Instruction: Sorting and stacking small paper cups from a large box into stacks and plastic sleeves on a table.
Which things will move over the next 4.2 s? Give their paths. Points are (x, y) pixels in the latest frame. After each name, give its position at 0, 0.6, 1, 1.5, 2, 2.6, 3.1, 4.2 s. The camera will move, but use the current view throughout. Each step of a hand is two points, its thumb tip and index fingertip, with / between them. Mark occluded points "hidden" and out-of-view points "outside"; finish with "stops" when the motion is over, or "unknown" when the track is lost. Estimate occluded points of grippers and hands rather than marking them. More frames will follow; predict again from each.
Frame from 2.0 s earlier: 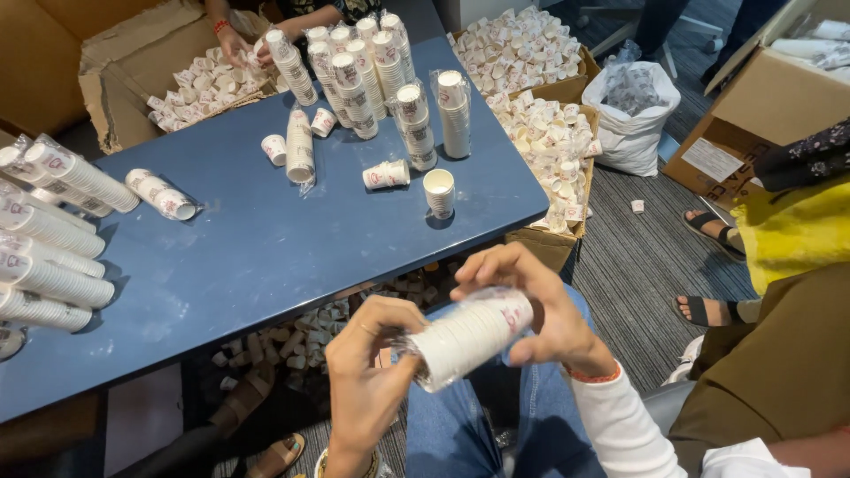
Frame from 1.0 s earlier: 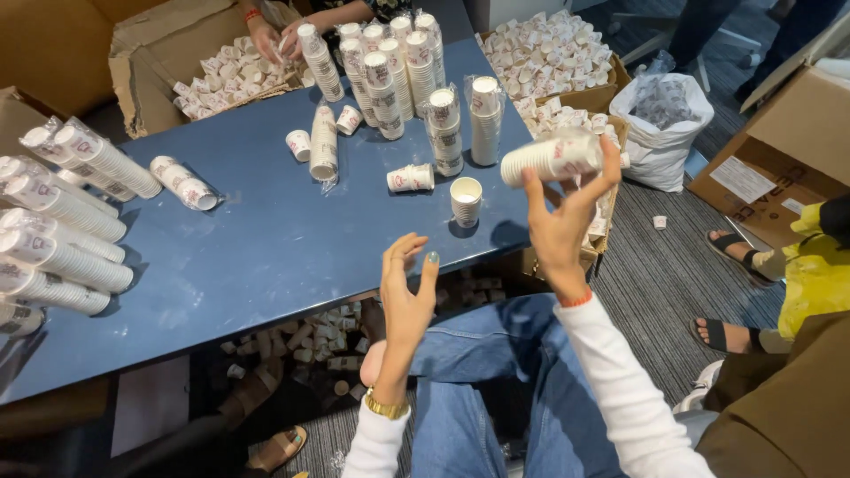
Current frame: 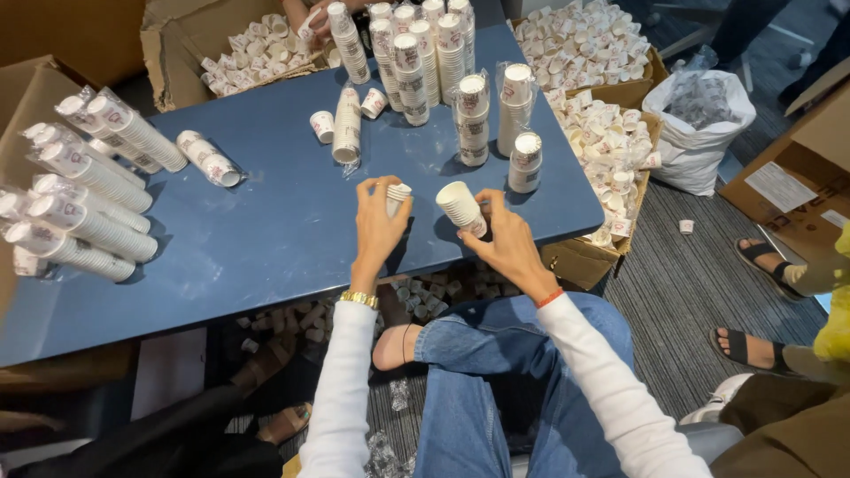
short stack of white paper cups: (396, 200) (391, 220) hidden hidden hidden hidden hidden hidden
stack of white paper cups: (462, 210) (417, 234) (428, 233) (398, 228) stops
left hand: (408, 199)/(397, 180) (408, 225)/(398, 201) (423, 222)/(409, 200) (422, 266)/(379, 248) (360, 353)/(307, 338) (359, 429)/(312, 413) (388, 300)/(348, 266) (418, 299)/(387, 262)
right hand: (463, 228)/(489, 191) (419, 239)/(416, 198) (422, 256)/(426, 198) (357, 361)/(346, 316) outside outside outside outside

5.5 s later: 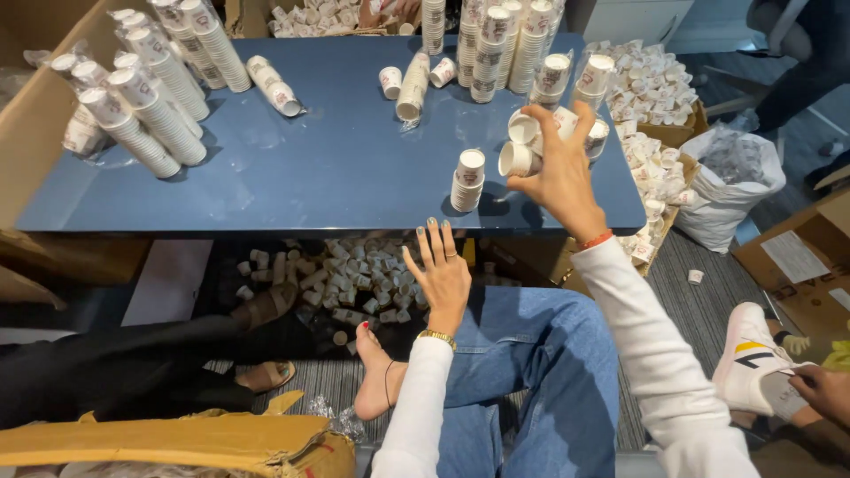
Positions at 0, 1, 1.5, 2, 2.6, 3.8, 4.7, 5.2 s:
small stack of printed paper cups: (518, 159) (513, 208) (520, 229) (546, 243) (529, 263) (535, 272) (530, 268) (528, 265)
small stack of printed paper cups: (526, 129) (592, 162) stops
white printed paper cup: (564, 122) (512, 124) stops
white printed paper cup: hidden hidden hidden (495, 243) hidden (464, 142) hidden hidden
left hand: (456, 254)/(443, 222) (472, 240)/(456, 222) (509, 232)/(505, 224) (484, 234)/(495, 227) (509, 257)/(507, 252) (493, 142)/(462, 119) (503, 240)/(490, 229) (473, 235)/(477, 229)
right hand: (510, 185)/(530, 109) (518, 228)/(530, 199) (521, 251)/(539, 223) (536, 254)/(564, 232) (518, 268)/(539, 241) stops

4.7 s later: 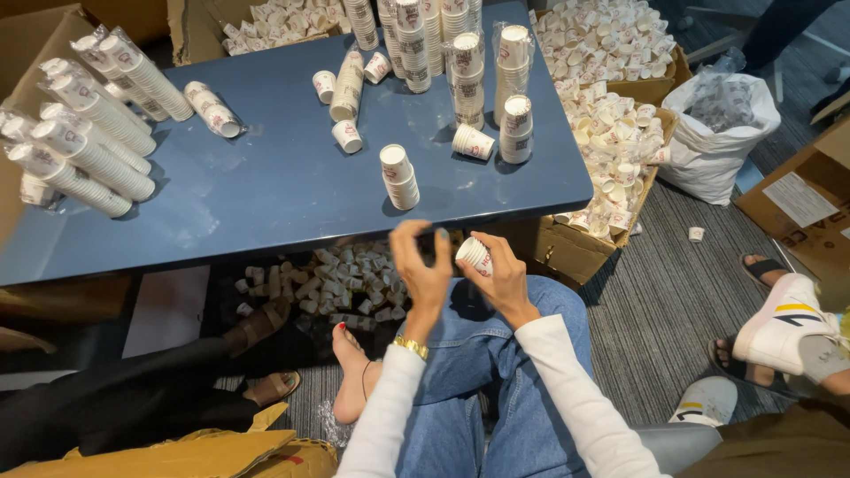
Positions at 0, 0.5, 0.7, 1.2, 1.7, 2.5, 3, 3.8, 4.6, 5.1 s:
small stack of printed paper cups: (474, 256) (472, 254) (472, 257) (472, 258) (498, 288) (520, 325) (515, 323) (508, 325) (518, 316) (510, 323)
white printed paper cup: hidden (431, 225) (395, 162) (380, 156) (418, 141) (423, 114) (386, 132) hidden hidden hidden
white printed paper cup: hidden hidden hidden hidden hidden hidden hidden hidden (454, 250) (356, 146)
left hand: (442, 233)/(427, 224) (414, 231)/(418, 224) (371, 172)/(360, 155) (356, 160)/(364, 148) (407, 153)/(378, 141) (422, 128)/(431, 96) (385, 139)/(394, 117) (496, 282)/(482, 268) (433, 248)/(438, 247) (368, 153)/(361, 129)
right hand: (459, 259)/(476, 231) (456, 259)/(474, 230) (456, 262)/(473, 233) (457, 263)/(474, 234) (481, 300)/(492, 265) (502, 329)/(520, 302) (494, 331)/(511, 301) (490, 334)/(512, 302) (496, 320)/(516, 295) (490, 326)/(509, 300)

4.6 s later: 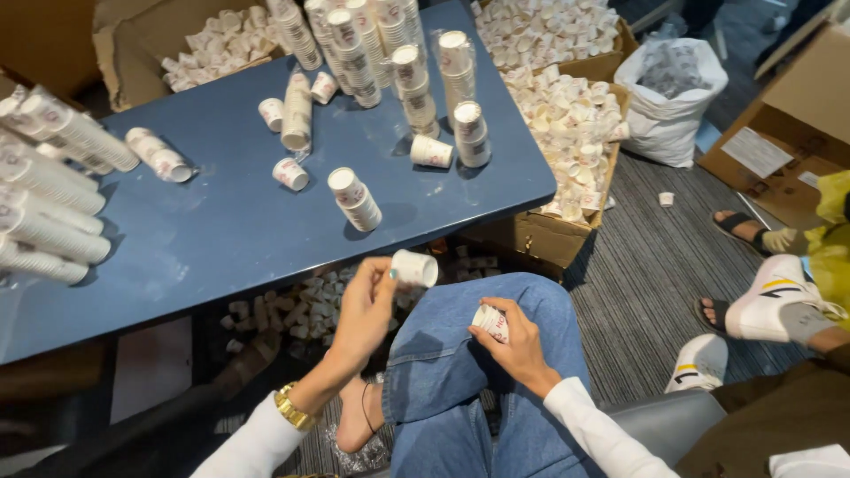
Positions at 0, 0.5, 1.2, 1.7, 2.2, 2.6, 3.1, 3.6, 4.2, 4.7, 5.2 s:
small stack of printed paper cups: (490, 323) (483, 331) (485, 330) (482, 329) (489, 322) (476, 330) (475, 338) (477, 341) (476, 332) (480, 337) (482, 336)
white printed paper cup: (414, 270) (300, 181) (352, 179) (332, 193) hidden hidden hidden hidden hidden hidden hidden
white printed paper cup: hidden hidden hidden hidden hidden hidden hidden hidden hidden (305, 236) (319, 192)
left hand: (393, 271)/(399, 269) (312, 186)/(303, 161) (379, 178)/(347, 157) (356, 193)/(335, 190) (481, 316)/(476, 312) (459, 331)/(461, 312) (337, 216)/(301, 201) (366, 237)/(321, 231) (459, 329)/(468, 332) (332, 247)/(295, 212) (341, 194)/(309, 176)
right hand: (470, 330)/(485, 302) (464, 337)/(479, 309) (465, 335)/(481, 306) (461, 336)/(477, 307) (475, 326)/(491, 298) (466, 344)/(476, 311) (456, 345)/(472, 316) (455, 348)/(475, 317) (460, 341)/(473, 315) stops

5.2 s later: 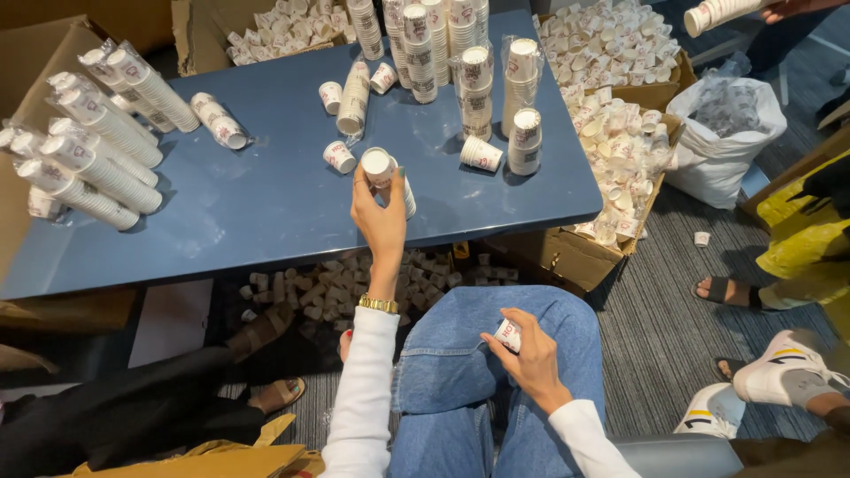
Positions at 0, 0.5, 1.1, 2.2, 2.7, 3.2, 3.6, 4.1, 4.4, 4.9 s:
small stack of printed paper cups: (510, 335) (526, 316) (490, 274) hidden hidden hidden hidden hidden hidden hidden
small stack of printed paper cups: (481, 154) (481, 154) (481, 154) (476, 147) (454, 173) (456, 175) (457, 177) (460, 181) (468, 188) (483, 188)
white printed paper cup: (340, 157) (340, 157) (340, 157) (372, 148) (395, 162) hidden hidden hidden hidden hidden
left hand: (399, 172)/(370, 150) (488, 281)/(480, 274) (451, 266)/(458, 274) (385, 149)/(367, 133) (412, 167)/(390, 166) (489, 185)/(504, 163) (601, 326)/(616, 303) (588, 329)/(579, 298) (489, 226)/(503, 190) (475, 196)/(477, 164)
right hand: (485, 336)/(509, 313) (504, 319)/(525, 297) (483, 290)/(512, 266) (465, 174)/(465, 139) (444, 186)/(454, 156) (443, 185)/(455, 157) (446, 187)/(459, 160) (447, 189)/(461, 163) (460, 196)/(476, 164) (466, 194)/(488, 162)

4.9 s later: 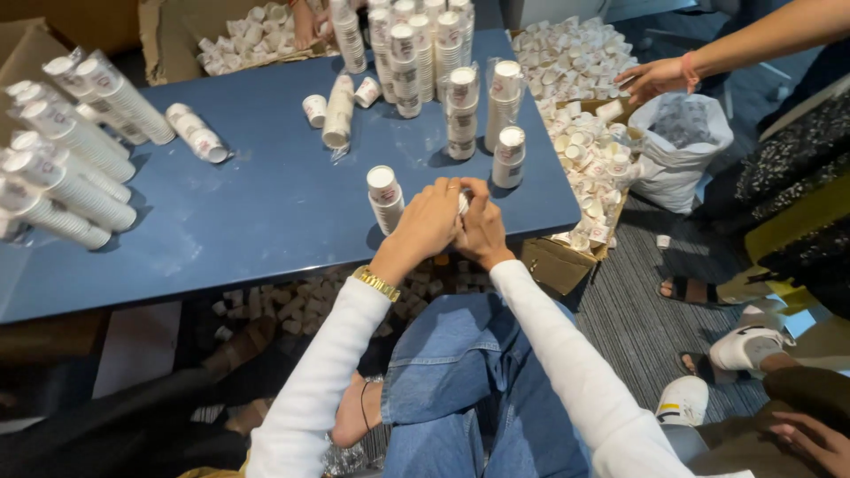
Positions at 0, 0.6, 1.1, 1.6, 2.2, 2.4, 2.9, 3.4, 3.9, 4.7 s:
small stack of printed paper cups: (462, 202) (449, 201) (447, 195) (438, 198) (439, 198) (443, 195) (440, 195) (468, 198) (465, 200) (447, 206)
white printed paper cup: hidden hidden (444, 151) (374, 166) (388, 191) hidden hidden hidden hidden hidden
white printed paper cup: hidden hidden hidden hidden hidden hidden hidden (409, 139) (377, 177) hidden
left hand: (457, 210)/(458, 180) (444, 204)/(436, 178) (441, 157)/(434, 126) (387, 185)/(362, 160) (409, 205)/(380, 182) (450, 201)/(419, 166) (462, 211)/(470, 176) (416, 163)/(395, 128) (400, 184)/(356, 161) (460, 233)/(459, 209)
right hand: (447, 209)/(468, 177) (440, 216)/(452, 177) (436, 207)/(451, 176) (431, 208)/(443, 180) (430, 210)/(444, 180) (441, 211)/(450, 176) (452, 219)/(462, 187) (450, 204)/(472, 173) (447, 204)/(470, 175) (442, 216)/(453, 189)

